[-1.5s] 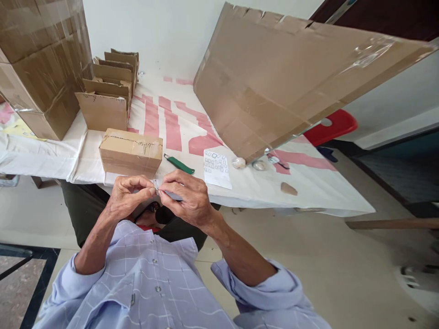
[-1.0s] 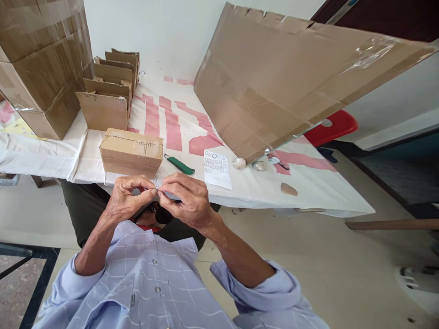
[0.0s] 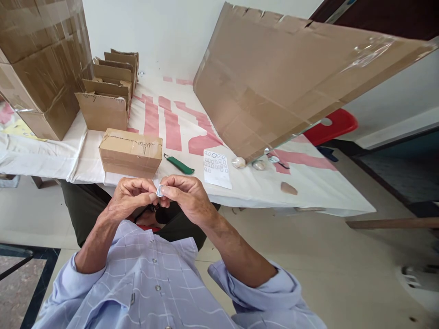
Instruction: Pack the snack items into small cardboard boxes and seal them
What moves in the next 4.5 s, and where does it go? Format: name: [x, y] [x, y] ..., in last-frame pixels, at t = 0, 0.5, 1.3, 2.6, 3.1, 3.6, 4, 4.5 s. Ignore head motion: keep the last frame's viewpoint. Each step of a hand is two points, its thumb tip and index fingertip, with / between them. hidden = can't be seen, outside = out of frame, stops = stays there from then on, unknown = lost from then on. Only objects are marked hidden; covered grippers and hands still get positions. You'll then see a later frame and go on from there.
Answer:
small cardboard box: [131, 153] [131, 153] [131, 153] [131, 153] [131, 153] [131, 153] [129, 144] [126, 145]
right hand: [156, 189]/[161, 198] [156, 188]/[163, 199] [157, 193]/[159, 197] [231, 162]/[232, 166] [217, 164]/[215, 167] [215, 164]/[213, 163] [216, 164]/[212, 164] [219, 164]/[213, 162]

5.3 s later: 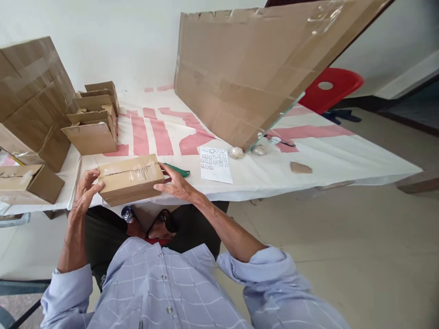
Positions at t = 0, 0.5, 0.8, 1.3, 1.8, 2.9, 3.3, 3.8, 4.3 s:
small cardboard box: [132, 180] [134, 184] [135, 187] [136, 189] [134, 190] [133, 190] [134, 189] [134, 189] [131, 185]
green utility knife: [178, 171] [178, 171] [178, 171] [178, 171] [174, 170] [158, 170] [165, 166] [175, 167] [171, 178]
left hand: [104, 182]/[98, 177] [101, 195]/[99, 188] [105, 194]/[98, 190] [109, 202]/[113, 191] [111, 207]/[113, 196] [112, 205]/[113, 194] [112, 204]/[113, 194] [112, 204]/[112, 184] [112, 190]/[107, 170]
right hand: [154, 187]/[153, 161] [151, 190]/[155, 165] [151, 194]/[156, 169] [160, 192]/[156, 173] [175, 176]/[174, 174] [154, 173]/[165, 169] [162, 172]/[175, 166] [175, 168]/[176, 169] [154, 201]/[154, 205]

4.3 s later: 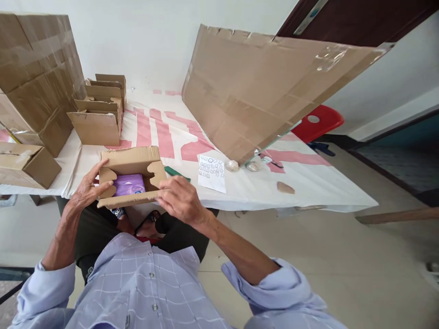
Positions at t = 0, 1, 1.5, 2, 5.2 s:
small cardboard box: [132, 179] [136, 179] [137, 181] [136, 172] [144, 159]
purple snack packet: [130, 186] [130, 183] [129, 185] [139, 161] [132, 111]
left hand: [113, 181]/[109, 161] [115, 186]/[110, 160] [121, 206]/[105, 165] [117, 189]/[106, 151] [108, 93]/[125, 104]
right hand: [155, 197]/[154, 201] [138, 185]/[147, 180] [139, 183]/[144, 186] [156, 150]/[165, 154] [148, 111]/[142, 95]

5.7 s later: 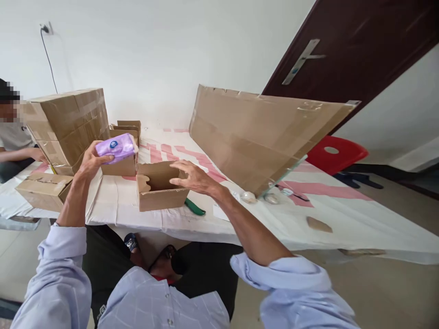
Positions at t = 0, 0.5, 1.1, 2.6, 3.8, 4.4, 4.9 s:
small cardboard box: [163, 186] [162, 188] [155, 183] [122, 176] [129, 146] stops
green utility knife: [195, 207] [195, 207] [195, 207] [190, 200] [192, 195] stops
purple snack packet: [115, 148] [124, 175] [123, 178] hidden hidden hidden hidden
left hand: [113, 159]/[108, 146] [120, 181]/[118, 172] [111, 188]/[107, 184] [126, 193]/[120, 200] [132, 157]/[128, 162] [131, 157]/[128, 156] [141, 161]/[137, 153]
right hand: [169, 182]/[166, 168] [176, 202]/[172, 195] [174, 194]/[172, 195] [191, 207]/[191, 202] stops

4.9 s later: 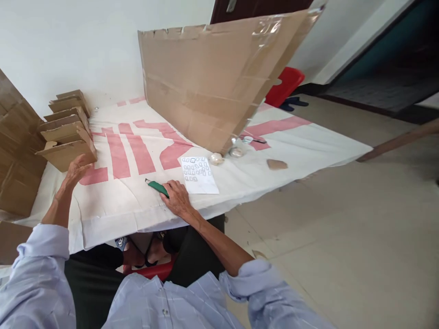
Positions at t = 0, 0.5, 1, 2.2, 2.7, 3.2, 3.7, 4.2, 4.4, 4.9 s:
green utility knife: [157, 187] [155, 182] [155, 181] [158, 184] [164, 193] stops
small cardboard box: [12, 243] [12, 243] [12, 243] [12, 243] [12, 243] [12, 243] outside [97, 219] [100, 218] [106, 215]
left hand: [93, 165]/[87, 156] [122, 203]/[117, 192] [127, 228]/[122, 217] [133, 247]/[130, 251] [113, 253]/[113, 263] outside outside [54, 249]/[49, 235] [60, 249]/[54, 229] [82, 256]/[61, 222]
right hand: [162, 193]/[161, 188] [157, 189]/[158, 183] [159, 185]/[163, 182] [161, 189]/[163, 188] [166, 198]/[169, 196] [167, 200]/[170, 199] [166, 199]/[170, 198] [166, 199]/[169, 196] [166, 199]/[169, 196] [166, 199]/[167, 192]

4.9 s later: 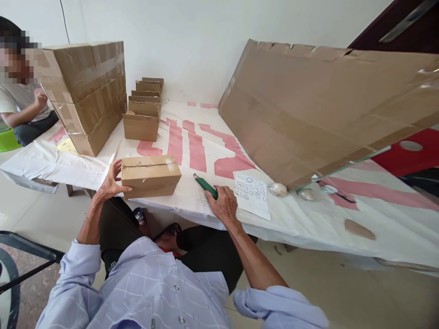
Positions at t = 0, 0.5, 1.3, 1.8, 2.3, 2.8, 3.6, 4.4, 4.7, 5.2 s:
small cardboard box: [151, 176] [156, 175] [166, 174] stops
left hand: [132, 191]/[123, 162] [145, 196]/[134, 161] [166, 197]/[154, 159] [176, 196]/[161, 160] [178, 196]/[161, 160] [177, 195]/[161, 160] [179, 194]/[162, 160] [176, 192]/[161, 159] stops
right hand: [207, 192]/[211, 187] [163, 191]/[163, 154] [173, 174]/[168, 164] [167, 169]/[166, 170] [167, 169]/[166, 172] [168, 167]/[164, 171] [167, 166]/[163, 168] [167, 166]/[162, 167] [166, 164]/[161, 165] [167, 163]/[165, 170]

